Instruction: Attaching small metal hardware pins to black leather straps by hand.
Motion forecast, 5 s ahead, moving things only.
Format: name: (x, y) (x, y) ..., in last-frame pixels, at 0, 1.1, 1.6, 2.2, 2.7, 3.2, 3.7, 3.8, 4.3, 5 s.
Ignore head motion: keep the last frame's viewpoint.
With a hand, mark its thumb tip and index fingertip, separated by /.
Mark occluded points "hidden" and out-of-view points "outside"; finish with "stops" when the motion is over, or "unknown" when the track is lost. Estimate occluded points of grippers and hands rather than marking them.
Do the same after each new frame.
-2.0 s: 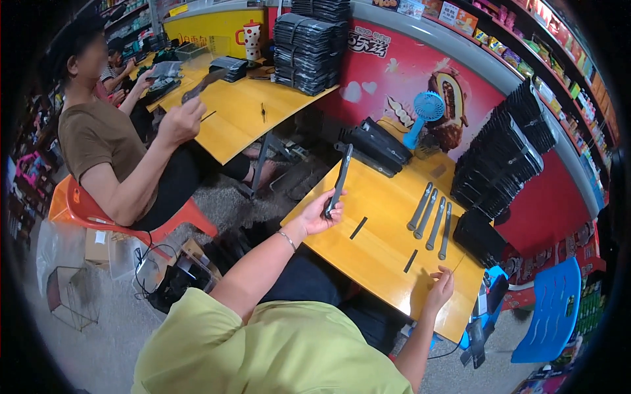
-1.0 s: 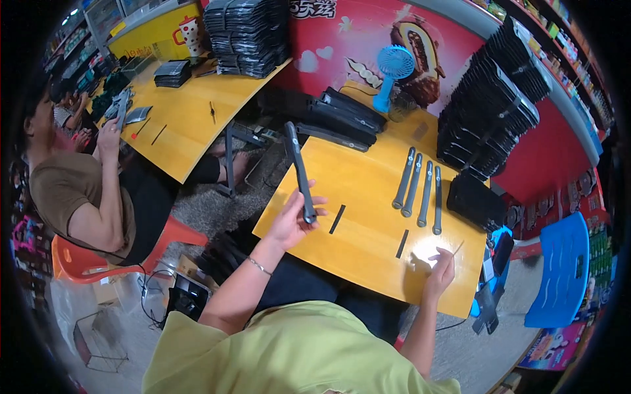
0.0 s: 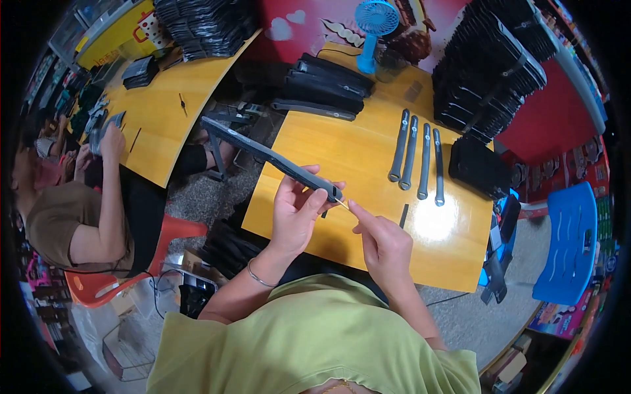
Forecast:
bundle of black straps: (274, 159) (281, 234) (278, 225) (284, 157) (299, 160) (310, 157) (356, 228) (353, 216) (338, 179) (295, 226)
thin wooden toothpick: (342, 204) (340, 206) (342, 196) (334, 194) (340, 210) (343, 214) (406, 172) (412, 170) (440, 161) (473, 150)
black strap with white logo: hidden hidden hidden hidden hidden hidden (384, 208) (372, 221) (343, 205) (463, 113)
left hand: (325, 189)/(318, 165) (331, 191)/(321, 180) (335, 198)/(324, 185) (341, 202)/(327, 188) (345, 211)/(338, 209) (344, 218)/(337, 214) (333, 258)/(319, 252) (331, 259)/(318, 253) (343, 196)/(354, 189) (282, 245)/(285, 247)
right hand: (368, 227)/(356, 200) (348, 218)/(341, 192) (347, 211)/(347, 191) (348, 212)/(341, 197) (351, 212)/(344, 204) (350, 219)/(342, 210) (410, 194)/(404, 183) (405, 201)/(396, 188) (386, 242)/(393, 212) (490, 107)/(485, 101)

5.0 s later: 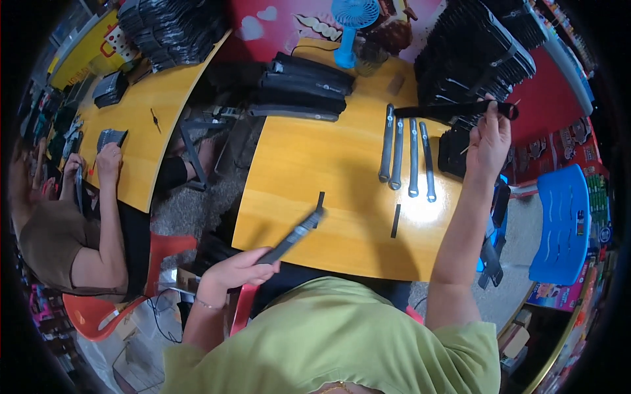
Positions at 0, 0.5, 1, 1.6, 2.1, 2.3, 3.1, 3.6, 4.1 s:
bundle of black straps: (287, 242) (261, 189) (264, 184) (256, 190) (248, 225) (259, 261) (285, 155) (303, 154) (309, 170)
thin wooden toothpick: (465, 149) (362, 149) (369, 150) (334, 226) (337, 224) (337, 234) (333, 215) (328, 219) (342, 202)
black strap with white logo: (454, 110) (371, 125) (370, 137) stops
left hand: (276, 264)/(279, 265) (259, 208)/(278, 198) (287, 209)/(284, 182) (317, 214)/(310, 193) (325, 221)/(312, 206) (326, 225)/(312, 215) (324, 206)/(310, 189) (333, 221)/(326, 219) (339, 232)/(336, 237)
right hand: (482, 103)/(477, 97) (381, 148)/(372, 141) (377, 159)/(368, 146) (360, 240)/(345, 218) (363, 235)/(349, 217) (347, 241)/(338, 228) (343, 222)/(341, 211) (347, 224)/(343, 219) (363, 199)/(363, 197)

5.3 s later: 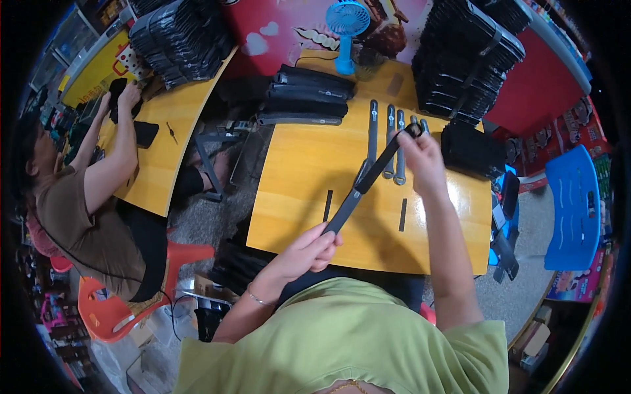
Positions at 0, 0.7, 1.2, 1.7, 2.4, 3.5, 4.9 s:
bundle of black straps: (342, 214) (262, 183) (270, 186) (290, 183) (269, 183) (277, 257) (264, 223)
thin wooden toothpick: hidden hidden (352, 147) (342, 206) (339, 225) (336, 219) (326, 207)
black strap with white logo: (385, 160) (373, 99) (355, 130) stops
left hand: (333, 233)/(340, 242) (260, 202)/(277, 206) (275, 207)/(289, 193) (316, 216)/(319, 196) (322, 213)/(319, 191) (325, 211)/(318, 199) (312, 192)/(307, 182)
right hand: (401, 135)/(398, 138) (386, 105)/(381, 95) (367, 147)/(360, 142) (366, 205)/(356, 196) (360, 232)/(347, 214) (343, 227)/(336, 203) (335, 215)/(333, 185)

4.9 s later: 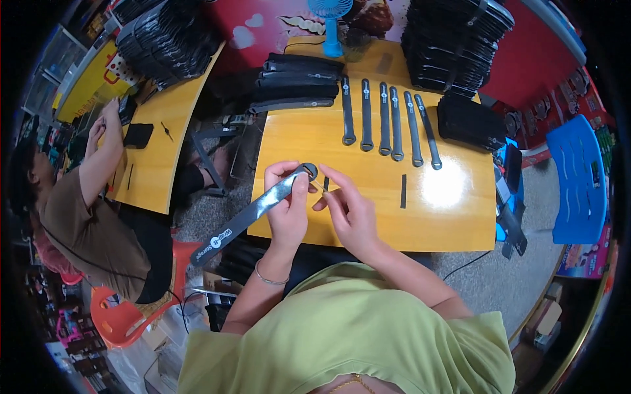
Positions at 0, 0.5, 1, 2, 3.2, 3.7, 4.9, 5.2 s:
bundle of black straps: (258, 209) (269, 218) (255, 198) (295, 151) (313, 177) (308, 188) (224, 206) (249, 189)
thin wooden toothpick: (320, 187) (320, 193) (323, 192) (334, 193) hidden hidden hidden hidden
black strap with white logo: hidden hidden hidden hidden (337, 220) (331, 198) (282, 162) (282, 162)
left hand: (305, 172)/(299, 163) (309, 183)/(305, 177) (315, 185)/(315, 177) (337, 197)/(331, 201) (336, 198)/(339, 181) (323, 200)/(331, 191) (226, 213)/(241, 198) (244, 190)/(263, 175)
right hand: (330, 194)/(325, 164) (330, 195)/(327, 170) (340, 193)/(330, 184) (347, 194)/(341, 194) (368, 219)/(360, 202) (328, 198)/(323, 186) (290, 187)/(282, 177) (298, 229)/(289, 208)

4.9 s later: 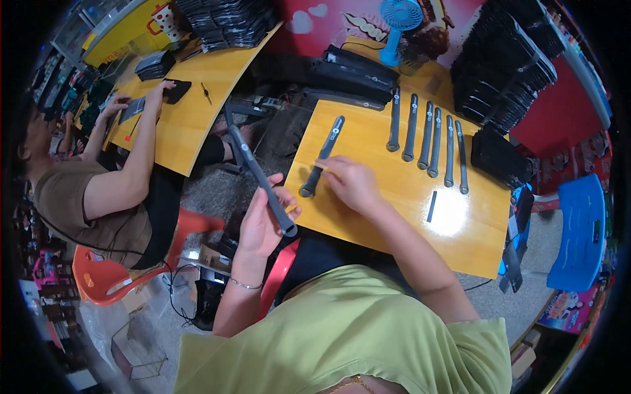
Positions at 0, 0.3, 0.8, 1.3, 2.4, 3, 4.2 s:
bundle of black straps: (260, 177) (294, 166) (297, 160) (292, 162) (286, 198) (298, 203) (305, 155)
thin wooden toothpick: hidden hidden (370, 200) (361, 194) (357, 195) (353, 187) (359, 179)
left hand: (261, 185)/(280, 173) (289, 165)/(311, 155) (345, 182)/(339, 166) (347, 181)/(337, 166) (348, 183)/(339, 171) (341, 175)/(333, 164) (363, 182)/(361, 179)
right hand: (329, 174)/(324, 163) (337, 216)/(335, 193) (374, 210)/(373, 184) (385, 209)/(373, 187) (368, 207)/(360, 197) (361, 194)/(353, 197) (374, 192)/(373, 180)

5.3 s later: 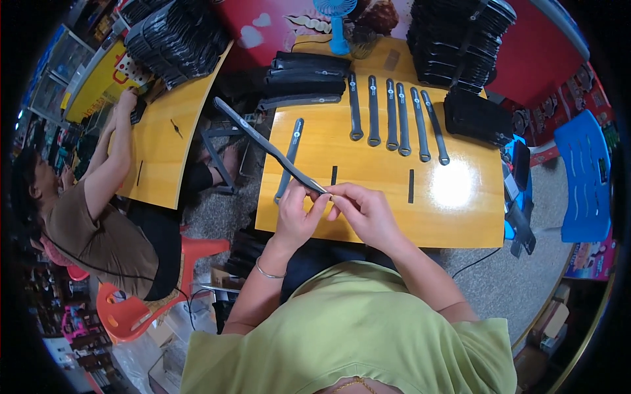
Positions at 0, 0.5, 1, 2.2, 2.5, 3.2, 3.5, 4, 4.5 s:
bundle of black straps: (273, 151) (274, 156) (340, 200) (314, 223) (319, 219) (344, 192) (339, 192) (329, 181) (359, 181)
thin wooden toothpick: (321, 188) (325, 189) (369, 131) (338, 254) (334, 251) (356, 235) (360, 232) (386, 225) (385, 218)
left hand: (328, 192)/(321, 189) (328, 196)/(326, 201) (333, 253)/(316, 258) (321, 231)/(333, 201) (323, 220)/(333, 206) (355, 207)/(361, 190) (354, 221)/(353, 193) (344, 213)/(342, 178) (360, 220)/(365, 198)
right hand: (340, 196)/(328, 189) (340, 194)/(330, 188) (388, 151)/(377, 140) (368, 263)/(356, 253) (370, 261)/(354, 248) (382, 239)/(373, 232) (382, 240)/(372, 233) (386, 232)/(389, 219) (386, 225)/(390, 221)

